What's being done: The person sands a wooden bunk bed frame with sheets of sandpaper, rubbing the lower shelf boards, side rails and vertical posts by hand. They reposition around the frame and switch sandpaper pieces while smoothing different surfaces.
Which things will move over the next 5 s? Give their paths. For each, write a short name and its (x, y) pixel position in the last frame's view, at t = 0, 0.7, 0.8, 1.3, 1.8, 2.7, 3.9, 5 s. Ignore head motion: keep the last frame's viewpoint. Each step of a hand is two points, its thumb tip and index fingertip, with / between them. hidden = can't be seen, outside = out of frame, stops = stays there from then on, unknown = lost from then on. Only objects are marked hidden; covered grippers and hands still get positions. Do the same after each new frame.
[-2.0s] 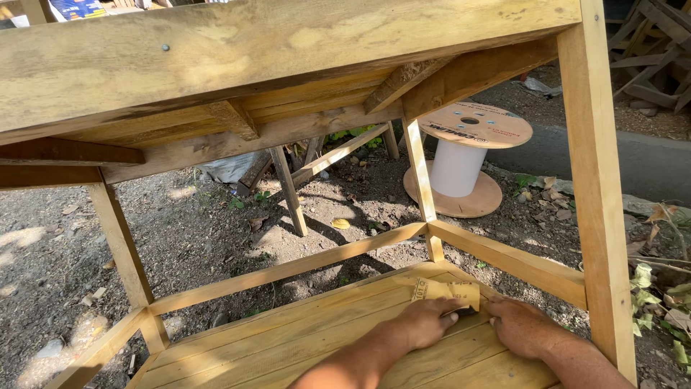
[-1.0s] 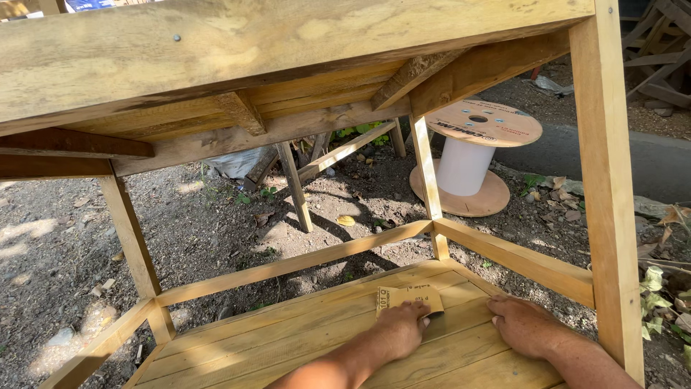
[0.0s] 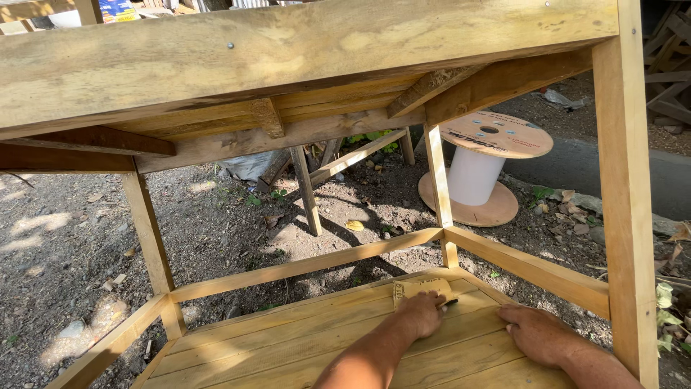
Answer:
tan sandpaper sheet: (423, 294) (484, 296) (478, 305) (490, 310) (472, 350) (438, 313) (367, 353) (318, 314)
left hand: (451, 306)/(449, 298) (517, 317)/(523, 309) (508, 331)/(514, 313) (530, 333)/(530, 320) (475, 387)/(493, 368) (463, 335)/(470, 318) (395, 375)/(397, 351) (344, 314)/(341, 305)
right hand: (510, 326)/(500, 313) (515, 285)/(516, 294) (514, 282)/(516, 295) (514, 275)/(505, 285) (516, 268)/(495, 278) (487, 289)/(481, 302) (483, 294)/(478, 314) (480, 297)/(478, 313)

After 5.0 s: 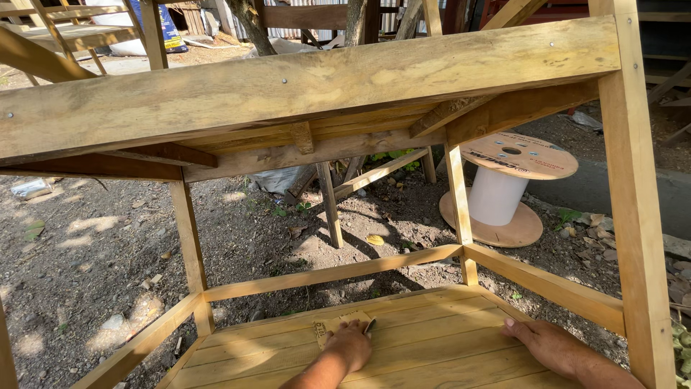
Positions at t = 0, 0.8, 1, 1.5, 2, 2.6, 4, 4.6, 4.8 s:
tan sandpaper sheet: (343, 330) (313, 341) (303, 372) (292, 345) (285, 347) (254, 361) (181, 376) (171, 379) (182, 388)
left hand: (369, 330)/(366, 322) (339, 348)/(337, 332) outside/(327, 373) (321, 345)/(318, 334) (314, 349)/(315, 339) (285, 362)/(279, 348) (219, 363)/(209, 351) (207, 369)/(202, 354) outside/(211, 373)
right hand: (510, 319)/(508, 336) (507, 323)/(507, 337) (510, 325)/(511, 344) (512, 324)/(515, 339) (514, 325)/(516, 342) (516, 325)/(517, 338) (517, 331)/(519, 338) stops

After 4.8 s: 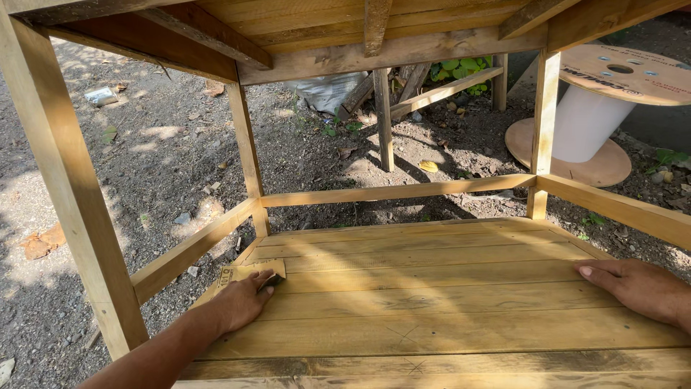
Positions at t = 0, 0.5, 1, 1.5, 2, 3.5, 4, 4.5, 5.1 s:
tan sandpaper sheet: (250, 278) (237, 274) (225, 283) (276, 307) (332, 295) (431, 315) (482, 313) (408, 305) (263, 294)
left hand: (273, 288)/(273, 269) (265, 272)/(255, 267) (250, 285)/(247, 277) (294, 327)/(302, 303) (351, 318)/(356, 296) (441, 354)/(457, 345) (494, 347)/(508, 328) (438, 329)/(434, 311) (296, 298)/(292, 293)
right hand: (582, 270)/(578, 273) (582, 268)/(578, 272) (578, 268)/(572, 271) (579, 273)/(574, 275) (579, 275)/(577, 275) (580, 275)/(577, 277) (580, 268)/(578, 280) (576, 257)/(565, 268) (573, 255)/(569, 266)

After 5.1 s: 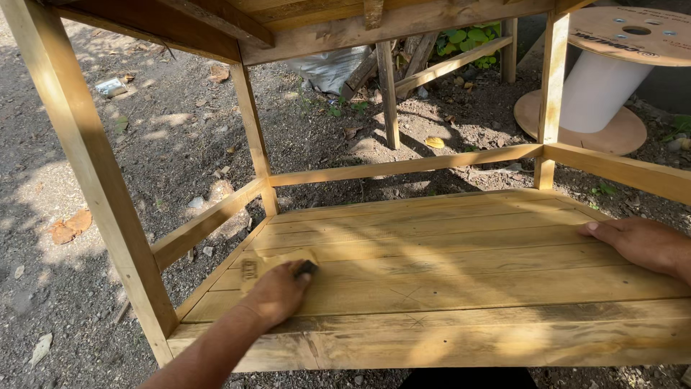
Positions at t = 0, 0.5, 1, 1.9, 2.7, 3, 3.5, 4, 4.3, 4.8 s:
tan sandpaper sheet: (278, 271) (316, 280) (376, 237) (411, 221) (578, 233) (561, 266) (647, 275) (647, 267) (602, 279) (564, 272)
left hand: (309, 273)/(305, 270) (338, 288)/(333, 270) (411, 238)/(400, 242) (433, 224)/(426, 217) (622, 256)/(620, 252) (572, 295)/(595, 290) (669, 313)/outside outside (649, 319)/(667, 297) (554, 328)/(621, 298)
right hand: (587, 226)/(582, 238) (589, 229)/(589, 239) (587, 228)/(584, 239) (629, 202)/(617, 201) (644, 196)/(606, 198) (639, 187)/(588, 200) outside/(652, 167) outside/(619, 172) outside/(603, 163) (654, 131)/(560, 161)

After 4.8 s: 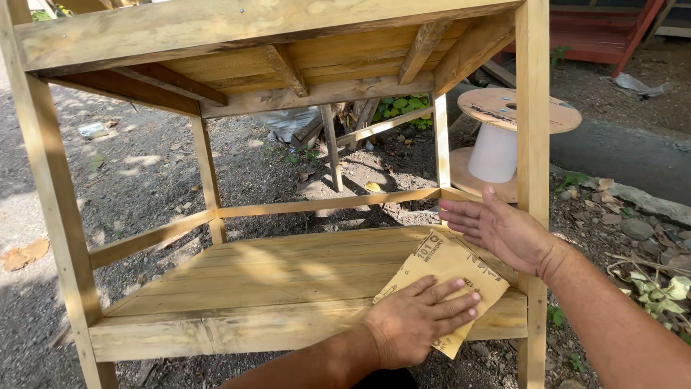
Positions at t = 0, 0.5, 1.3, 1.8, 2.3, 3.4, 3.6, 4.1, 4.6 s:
tan sandpaper sheet: (443, 292) (428, 322) (491, 322) (505, 315) (404, 295) (191, 310) (288, 292) (295, 291) (192, 302)
left hand: (434, 340)/(481, 312) (412, 361)/(456, 338) (502, 378)/(518, 330) (515, 371)/(533, 325) (413, 332)/(422, 285) (238, 299)/(215, 284) (308, 303)/(294, 279) (311, 304)/(300, 275) (239, 291)/(216, 275)
right hand: (488, 182)/(442, 203) (474, 177)/(429, 200) (474, 174)/(429, 201) (470, 174)/(430, 205) (414, 200)/(387, 224) (372, 246)/(373, 252) (374, 245)/(374, 251) (375, 255)/(381, 256) (379, 255)/(384, 252)

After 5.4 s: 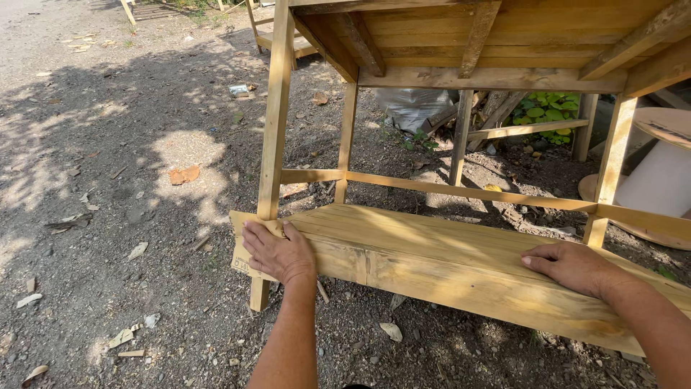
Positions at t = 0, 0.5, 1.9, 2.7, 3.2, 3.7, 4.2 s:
tan sandpaper sheet: (259, 245) (262, 237) (261, 265) (268, 208) (261, 220) (384, 247) (468, 259)
left hand: (288, 218)/(245, 219) (287, 226)/(262, 208) (291, 276)/(285, 250) (298, 229)/(298, 202) (297, 242)/(295, 215) (407, 256)/(397, 261) (498, 272)/(479, 281)
right hand: (523, 260)/(526, 260) (525, 254)/(535, 262) (418, 243)/(430, 250) (411, 245)/(424, 251) (412, 234)/(421, 246) (493, 223)/(489, 218) (579, 224)/(559, 231)

